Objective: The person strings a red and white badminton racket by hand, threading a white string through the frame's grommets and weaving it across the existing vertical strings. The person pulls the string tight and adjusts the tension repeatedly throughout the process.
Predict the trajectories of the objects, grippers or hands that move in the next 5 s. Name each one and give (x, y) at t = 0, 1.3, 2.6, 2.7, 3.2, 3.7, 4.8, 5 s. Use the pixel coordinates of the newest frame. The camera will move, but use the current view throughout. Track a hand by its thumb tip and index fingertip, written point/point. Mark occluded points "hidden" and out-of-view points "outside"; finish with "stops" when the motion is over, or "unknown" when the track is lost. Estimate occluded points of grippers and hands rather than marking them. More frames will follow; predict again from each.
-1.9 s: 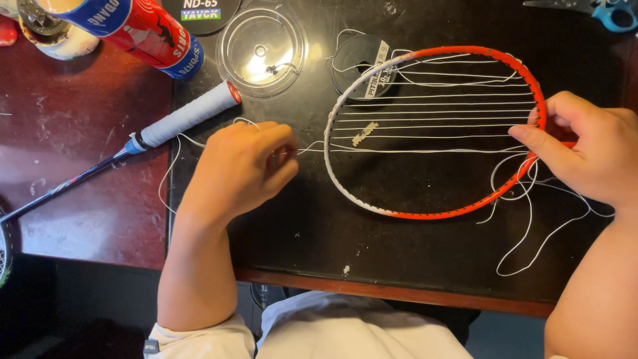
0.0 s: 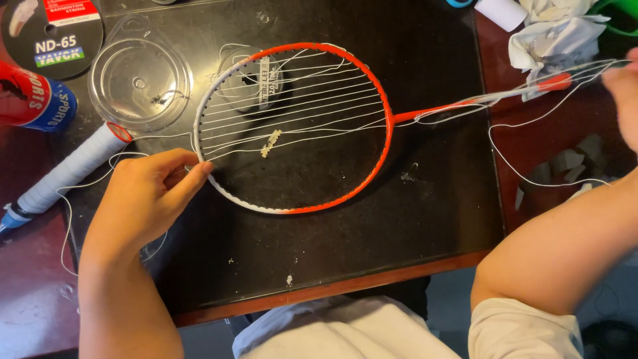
white racket string: hidden (427, 115) (489, 140) (484, 140) (477, 145) (458, 131) (501, 114) (499, 113)
left hand: (207, 169)/(198, 169) (196, 175)/(188, 170) (402, 151)/(403, 129) (408, 150)/(410, 128) (395, 132)/(398, 120) (397, 127)/(396, 118) (392, 131)/(384, 122) (393, 128)/(383, 119)

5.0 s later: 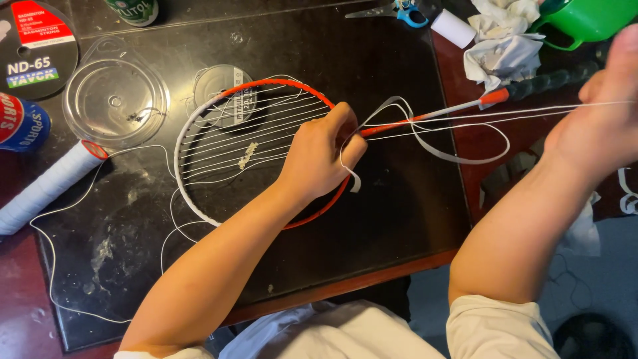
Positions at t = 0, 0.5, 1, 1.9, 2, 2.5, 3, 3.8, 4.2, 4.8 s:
red and white badminton racket: (264, 154) (264, 152) (265, 151) (266, 153) (266, 153) (265, 153) (267, 156) (272, 171) stops
white racket string: (449, 125) (445, 130) (414, 150) (385, 129) (386, 131) (397, 146) (441, 144) (409, 151) (393, 141) (371, 154)
left hand: (359, 142)/(349, 134) (368, 138)/(369, 142) (366, 145)/(371, 140) (366, 143)/(366, 139) (363, 137)/(358, 137) (355, 132)/(348, 133) (352, 133)/(346, 135) (271, 107)/(267, 115) (309, 128)/(274, 164) (298, 93)/(279, 136)
right hand: (623, 62)/(616, 66) (611, 44)/(605, 39) (453, 167)/(446, 129) (387, 131)/(392, 125) (400, 124)/(401, 124) (521, 110)/(464, 79) (610, 144)/outside (482, 130)/(529, 95) (450, 147)/(452, 145) (383, 166)/(388, 160)

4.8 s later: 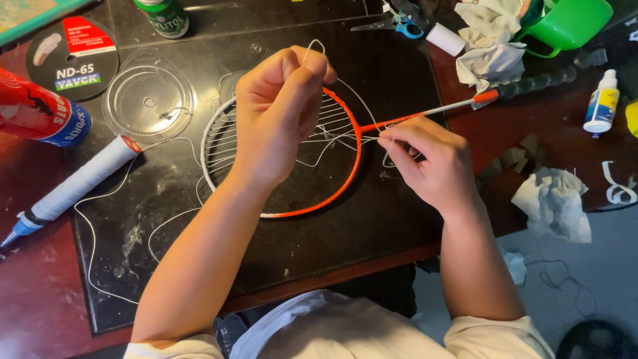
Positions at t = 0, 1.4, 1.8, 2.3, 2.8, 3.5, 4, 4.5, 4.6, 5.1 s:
white racket string: (374, 122) (378, 149) (403, 149) (419, 135) (412, 133) (413, 139) (380, 158) (389, 174) (389, 174) (286, 139)
left hand: (312, 61)/(296, 100) (256, 60)/(230, 71) (384, 163)/(358, 161) (334, 156)/(319, 149) (313, 147)/(295, 145) (267, 153)/(245, 146) (315, 156)/(302, 135) (316, 233)/(315, 202) (221, 171)/(213, 167) (182, 183)/(178, 178)
right hand: (385, 140)/(389, 134) (563, 155)/(549, 133) (404, 165)/(414, 115) outside/(604, 73) outside/(626, 108) outside/(624, 100) (570, 136)/(575, 122) (458, 91)/(448, 71) (405, 94)/(396, 79) (350, 110)/(353, 117)

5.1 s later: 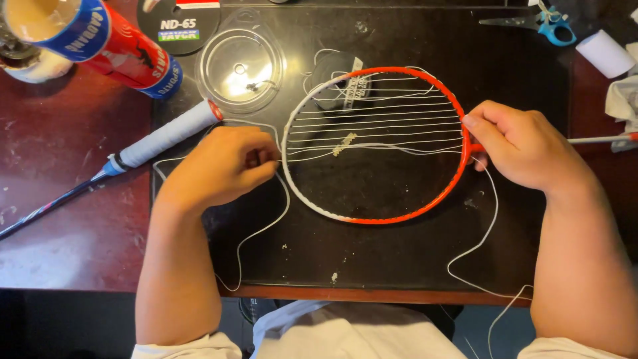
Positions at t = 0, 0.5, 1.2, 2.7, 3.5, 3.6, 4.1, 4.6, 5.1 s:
red and white badminton racket: (376, 145) (380, 138) (373, 140) (378, 137) (381, 135) (382, 135) (386, 132) (383, 133) (381, 133)
white racket string: (384, 147) (382, 167) (372, 176) (351, 147) (347, 152) (342, 163) (340, 155) (332, 136) (324, 148)
left hand: (269, 165)/(266, 158) (273, 173)/(275, 155) (271, 167)/(271, 156) (259, 163)/(254, 154) (222, 159)/(221, 150) (198, 152)/(194, 141) (234, 157)/(229, 152) (258, 160)/(256, 148) (257, 163)/(253, 148)
right hand: (467, 123)/(466, 130) (465, 147)/(464, 135) (462, 143)/(464, 139) (460, 147)/(462, 141) (462, 146)/(464, 142) (462, 145)/(464, 142) (465, 143)/(469, 145) (463, 144)/(466, 145) (461, 145)/(462, 143)

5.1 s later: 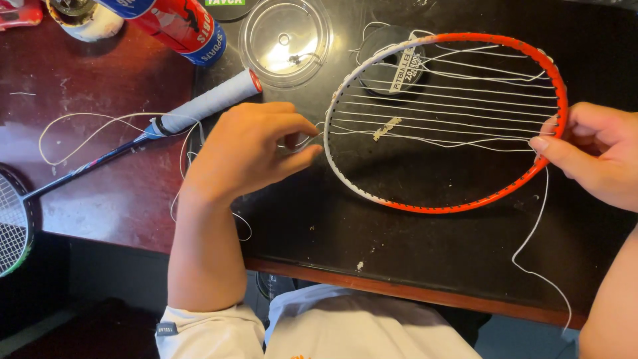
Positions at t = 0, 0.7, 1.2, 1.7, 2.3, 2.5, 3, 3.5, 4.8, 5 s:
white racket string: (384, 136) (373, 160) (357, 132) (356, 132) (361, 144) (357, 134) (353, 141) (344, 129) (305, 133) (314, 127)
left hand: (310, 144)/(307, 129) (320, 136)/(319, 128) (256, 124)/(267, 97) (291, 136)/(290, 128) (319, 139)/(318, 128) (279, 134)/(275, 128) (303, 134)/(297, 104) (301, 127)/(286, 128) (303, 136)/(307, 111) (305, 134)/(301, 125)

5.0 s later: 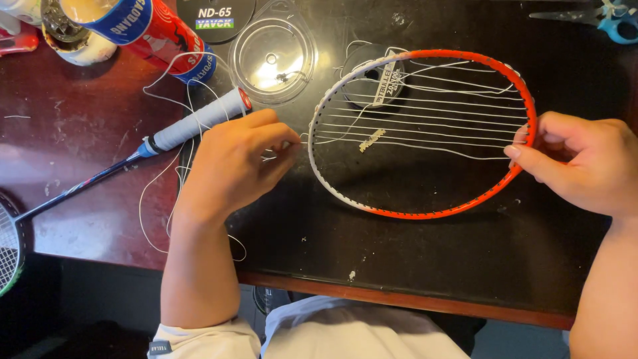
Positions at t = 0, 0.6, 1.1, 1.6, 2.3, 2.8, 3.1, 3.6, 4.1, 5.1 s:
red and white badminton racket: (422, 134) (422, 130) (421, 131) (420, 132) (388, 131) (385, 141) (383, 146) (391, 145) (381, 144) (369, 146)
white racket string: (299, 143) (325, 135) (323, 137) (337, 149) (274, 148) (275, 152) (262, 150) (347, 165) (366, 154) (383, 162)
left hand: (290, 150)/(286, 142) (296, 146)/(301, 124) (301, 146)/(302, 132) (299, 140)/(302, 115) (458, 172)/(457, 164) (483, 179)/(463, 176) (450, 135)/(440, 120) (324, 96)/(322, 101) (314, 89)/(311, 92) (308, 90)/(299, 96)
right hand: (514, 150)/(518, 146) (516, 148)/(518, 143) (517, 151)/(519, 146) (516, 151)/(518, 147) (516, 140)/(495, 130) (508, 165)/(492, 142) (501, 161)/(486, 137) (518, 151)/(509, 152) (503, 160)/(498, 142) (520, 172)/(539, 156)

